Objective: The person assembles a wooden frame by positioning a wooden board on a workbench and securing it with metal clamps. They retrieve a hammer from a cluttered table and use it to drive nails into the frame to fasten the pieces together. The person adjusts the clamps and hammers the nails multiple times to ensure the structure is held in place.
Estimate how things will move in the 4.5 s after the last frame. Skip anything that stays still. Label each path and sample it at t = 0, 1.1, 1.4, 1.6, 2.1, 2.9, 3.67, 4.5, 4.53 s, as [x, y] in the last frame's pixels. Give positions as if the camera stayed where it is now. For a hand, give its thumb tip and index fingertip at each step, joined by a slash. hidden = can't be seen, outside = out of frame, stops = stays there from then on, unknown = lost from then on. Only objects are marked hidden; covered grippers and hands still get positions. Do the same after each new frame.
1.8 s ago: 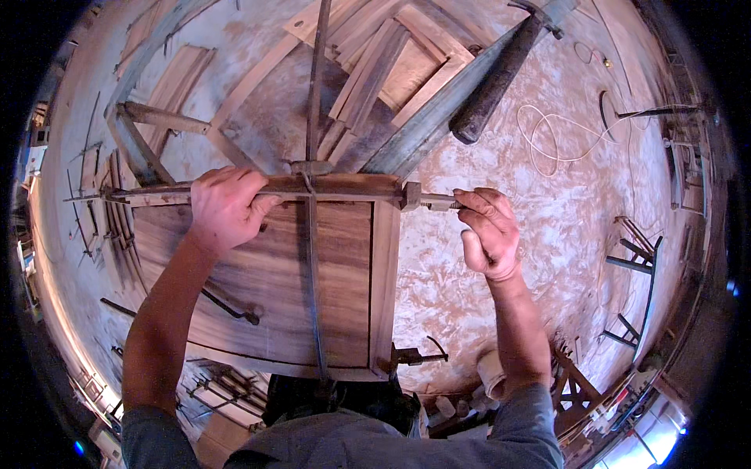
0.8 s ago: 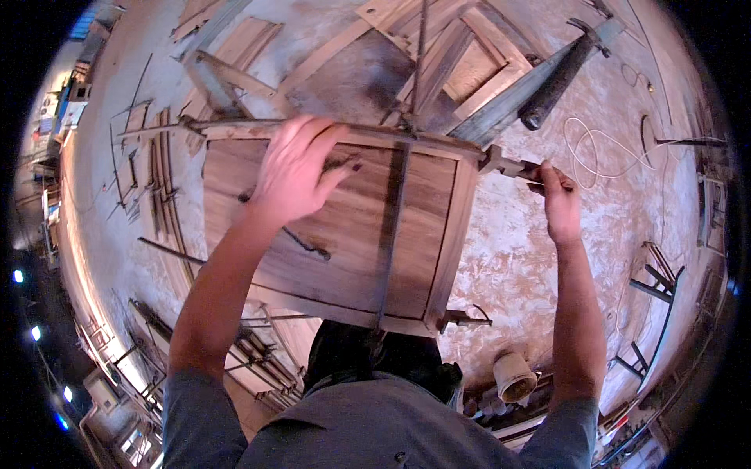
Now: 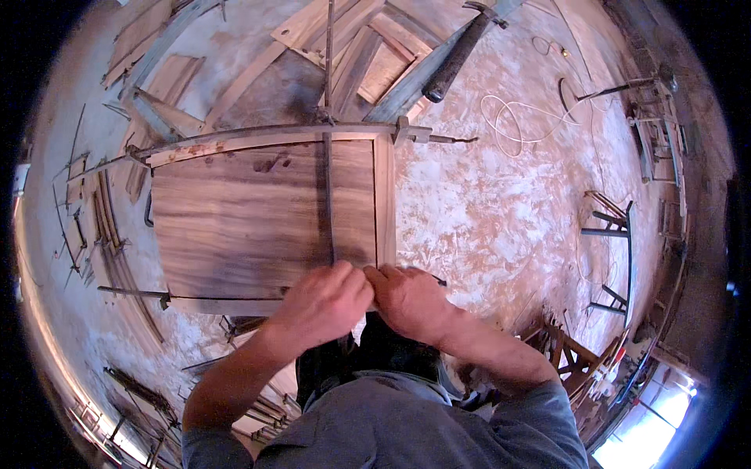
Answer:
metal ring wrench: hidden [485, 149] [463, 126] [445, 131] [439, 140] [440, 173] [446, 191] stops
long metal bar clamp with screw handle: [293, 128] [307, 134] [304, 139] [304, 140] [287, 145] [284, 146] [299, 134] stops
left hand: [351, 295]/[350, 289] [394, 153]/[395, 120] [396, 152]/[395, 120] [399, 155]/[395, 121] [418, 158]/[412, 135] stops
right hand: [378, 299]/[372, 277] [509, 152]/[508, 143] [487, 117]/[478, 108] [460, 121]/[449, 110] [414, 117]/[420, 122] [414, 163]/[410, 171] [442, 193]/[443, 215] [452, 189]/[447, 203] [451, 189]/[444, 204]

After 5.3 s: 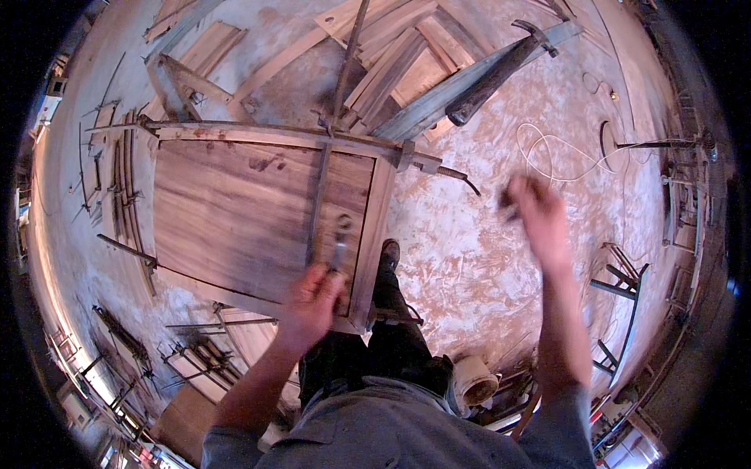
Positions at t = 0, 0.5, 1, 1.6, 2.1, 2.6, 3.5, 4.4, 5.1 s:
claw hammer with dark handle: [498, 74] [507, 75] [572, 257] [426, 336] [407, 318] [408, 329] [410, 364] [409, 374] [334, 331]
metal ring wrench: [339, 253] [295, 275] [199, 237] [154, 200] [152, 202] [152, 199] [152, 197] [154, 209] [139, 249]
left hand: [340, 278]/[340, 288] [298, 290]/[293, 288] [206, 245]/[200, 238] [162, 204]/[160, 214] [159, 208]/[157, 218] [161, 210]/[151, 207] [159, 203]/[156, 213] [163, 212]/[165, 218] [147, 253]/[151, 250]
right hand: [515, 182]/[507, 185] [479, 83]/[478, 89] [563, 258]/[549, 265] [444, 313]/[427, 315] [424, 286]/[405, 292] [421, 302]/[403, 310] [424, 345]/[405, 352] [429, 348]/[411, 360] [343, 338]/[356, 336]

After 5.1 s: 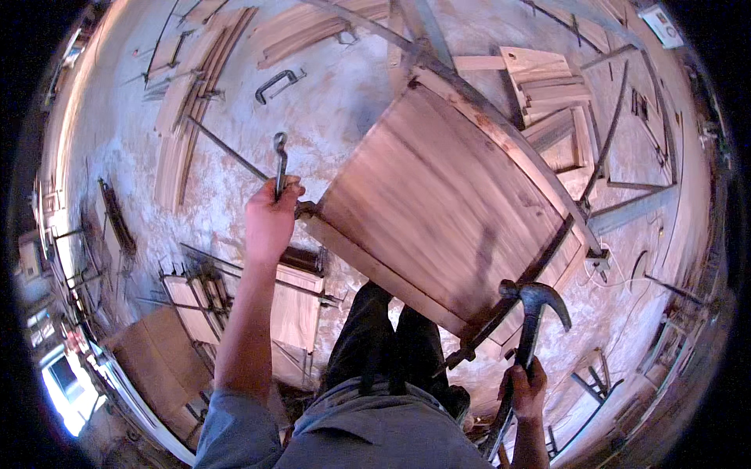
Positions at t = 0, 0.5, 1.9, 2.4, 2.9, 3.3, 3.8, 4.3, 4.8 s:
claw hammer with dark handle: [523, 358] [519, 348] [535, 385] [529, 371] [493, 419] [410, 448] [391, 450] [383, 439] [372, 438]
metal ring wrench: [280, 176] [364, 298] [345, 250] [337, 237] [314, 328] [314, 312] [320, 292] [344, 353] [410, 372]
left hand: [296, 188]/[296, 186] [371, 301]/[368, 299] [361, 246]/[360, 261] [354, 234]/[355, 249] [319, 340]/[312, 340] [319, 320]/[316, 326] [319, 307]/[312, 305] [341, 363]/[335, 357] [406, 382]/[395, 381]
right hand: [519, 363]/[516, 363] [511, 357]/[512, 361] [554, 364]/[541, 369] [547, 349]/[534, 353] [498, 407]/[494, 411] [409, 445]/[404, 446] [388, 449]/[381, 449] [379, 439]/[375, 437] [366, 444]/[361, 441]

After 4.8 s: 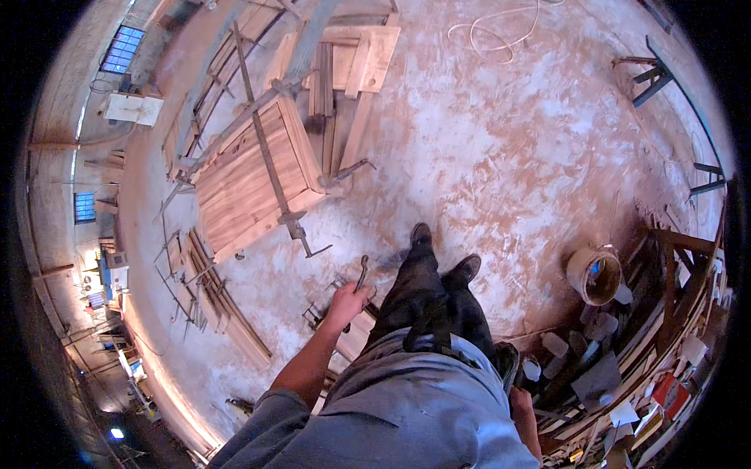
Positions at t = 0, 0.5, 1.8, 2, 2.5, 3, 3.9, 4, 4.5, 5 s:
claw hammer with dark handle: [513, 378] [512, 387] [544, 320] [552, 330] [530, 332] [502, 362] [476, 408] [483, 412] outside outside
metal ring wrench: [360, 279] [312, 228] [323, 223] [333, 231] [383, 252] [383, 197] [542, 159] [547, 167] [593, 247] [619, 324]
left hand: [366, 289]/[363, 297] [315, 214]/[329, 216] [322, 213]/[336, 214] [337, 224]/[349, 227] [377, 253]/[377, 252] [387, 205]/[378, 206] [536, 159]/[531, 159] [540, 164]/[536, 164] [586, 242]/[582, 241] [618, 322]/[614, 320]
right hand: [509, 388]/[506, 390] [507, 386]/[509, 390] [539, 331]/[538, 330] [543, 348]/[544, 343] [518, 338]/[528, 339] [487, 363]/[479, 374] [485, 397]/[470, 396] [489, 403]/[475, 401] outside [554, 466]/[545, 464]

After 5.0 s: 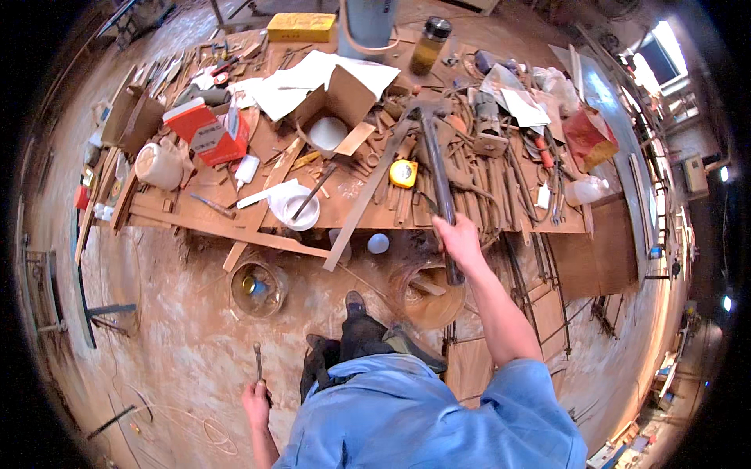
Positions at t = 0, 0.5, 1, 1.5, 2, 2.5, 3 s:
claw hammer with dark handle: [440, 182] [417, 143] [408, 140] stops
metal ring wrench: [259, 369] [239, 303] [266, 173] [266, 160] stops
thin dark glue stick: [313, 192] [313, 192] [313, 192] [307, 195] [341, 211] [355, 225] [352, 233]
left hand: [261, 382]/[265, 388] [238, 322]/[243, 324] [252, 184]/[250, 181] [273, 213]/[275, 206] [272, 214]/[273, 205] [267, 205]/[271, 196] [265, 202]/[265, 193]
right hand: [437, 219]/[443, 226] [409, 158]/[423, 160] [370, 186]/[378, 181] [318, 178]/[318, 186] [370, 205]/[368, 210] [384, 227]/[379, 230] [364, 257]/[365, 249]

